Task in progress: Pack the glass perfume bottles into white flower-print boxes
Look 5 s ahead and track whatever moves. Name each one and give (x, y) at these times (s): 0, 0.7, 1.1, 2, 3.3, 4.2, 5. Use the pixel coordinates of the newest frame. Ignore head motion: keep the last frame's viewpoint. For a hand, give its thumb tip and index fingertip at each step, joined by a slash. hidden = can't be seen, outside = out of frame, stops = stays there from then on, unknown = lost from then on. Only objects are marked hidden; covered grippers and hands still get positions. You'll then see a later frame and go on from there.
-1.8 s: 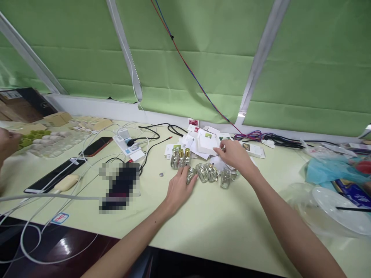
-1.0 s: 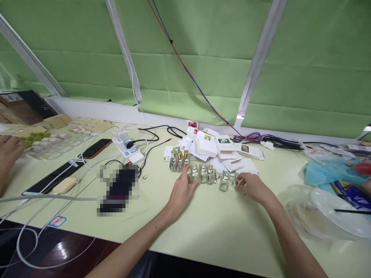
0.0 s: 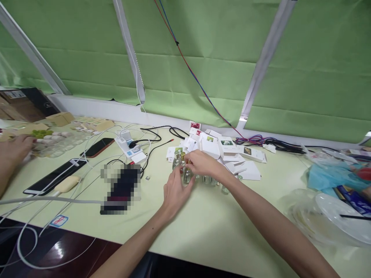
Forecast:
glass perfume bottle: (184, 162) (184, 162) (184, 162) (184, 162) (179, 173) (181, 176) (183, 172)
gold bottle cap: hidden hidden (190, 162) (248, 187) (244, 186) stops
gold bottle cap: (184, 156) (184, 156) (184, 156) (184, 156) hidden hidden (193, 162)
left hand: (192, 176)/(185, 169) (191, 179)/(189, 173) (191, 179)/(189, 172) (194, 181)/(189, 169) (184, 175)/(179, 170) (184, 177)/(182, 177) (186, 175)/(183, 175)
right hand: (188, 165)/(189, 167) (187, 169)/(189, 171) (192, 162)/(189, 164) (251, 190)/(247, 188) (181, 165)/(181, 167) (181, 163)/(183, 165) (198, 166)/(195, 167)

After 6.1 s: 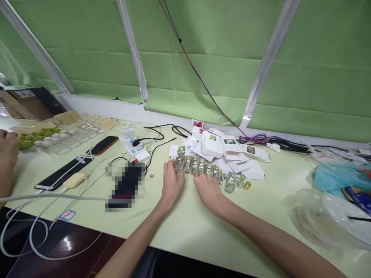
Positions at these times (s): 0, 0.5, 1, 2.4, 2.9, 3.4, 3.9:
glass perfume bottle: (179, 164) (177, 164) (177, 172) (178, 168) stops

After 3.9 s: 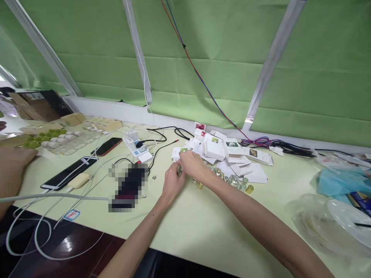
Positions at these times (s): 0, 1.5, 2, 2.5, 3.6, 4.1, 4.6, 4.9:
left hand: (183, 170)/(185, 167) (176, 164)/(178, 159) (153, 181)/(158, 176) (176, 168)/(179, 172) (175, 169)/(176, 169) stops
right hand: (181, 160)/(183, 162) (192, 187)/(184, 184) (194, 189)/(183, 179) (224, 182)/(219, 182) unknown

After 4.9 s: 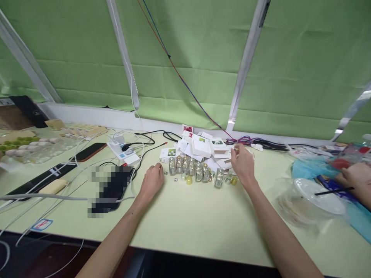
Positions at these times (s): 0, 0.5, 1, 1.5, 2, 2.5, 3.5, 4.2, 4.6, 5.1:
left hand: (161, 168)/(163, 170) (161, 165)/(164, 166) (157, 157)/(157, 152) (158, 159)/(160, 157) (158, 160)/(160, 158) (158, 160)/(160, 158) (196, 176)/(199, 173) (204, 187)/(206, 188) stops
right hand: (233, 150)/(233, 147) (252, 162)/(254, 159) (250, 164)/(249, 165) (249, 164)/(248, 165) (249, 165)/(247, 166) (249, 165)/(247, 166) (235, 159)/(233, 157) (222, 148)/(224, 141) (213, 149)/(221, 140) (211, 151)/(218, 141)

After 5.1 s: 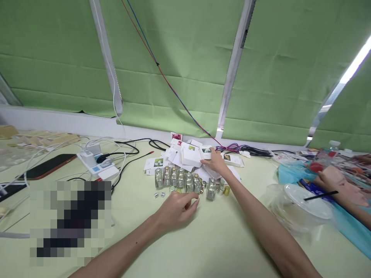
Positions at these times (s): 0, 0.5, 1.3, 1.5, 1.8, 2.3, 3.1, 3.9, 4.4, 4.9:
white box with white-flower print: (207, 154) (208, 151) (182, 151) (180, 152) (178, 154) (180, 156) (186, 160) stops
left hand: (196, 202)/(198, 204) (195, 202)/(198, 203) (173, 171)/(171, 157) (172, 169)/(173, 156) (173, 169)/(178, 160) (173, 170)/(177, 161) (177, 179)/(183, 165) (176, 179)/(181, 165) stops
right hand: (202, 160)/(208, 150) (205, 156)/(211, 145) (181, 164)/(185, 143) (176, 168)/(181, 146) (176, 170)/(181, 148) (186, 157)/(189, 145) (197, 181)/(186, 148) (191, 175)/(183, 149) (192, 181)/(183, 150) (192, 186)/(183, 150)

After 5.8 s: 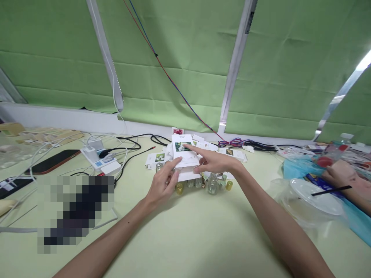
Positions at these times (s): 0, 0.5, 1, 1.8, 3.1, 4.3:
white box with white-flower print: (185, 154) (186, 153) (185, 153) (185, 153) (183, 152) (176, 147)
left hand: (177, 172)/(181, 160) (177, 172)/(182, 159) (175, 172)/(181, 158) (177, 172)/(179, 158) (179, 172)/(177, 157) (174, 167)/(170, 153)
right hand: (194, 172)/(184, 144) (196, 171)/(185, 144) (195, 171)/(184, 144) (195, 172)/(183, 144) (196, 179)/(184, 143) (191, 170)/(195, 173)

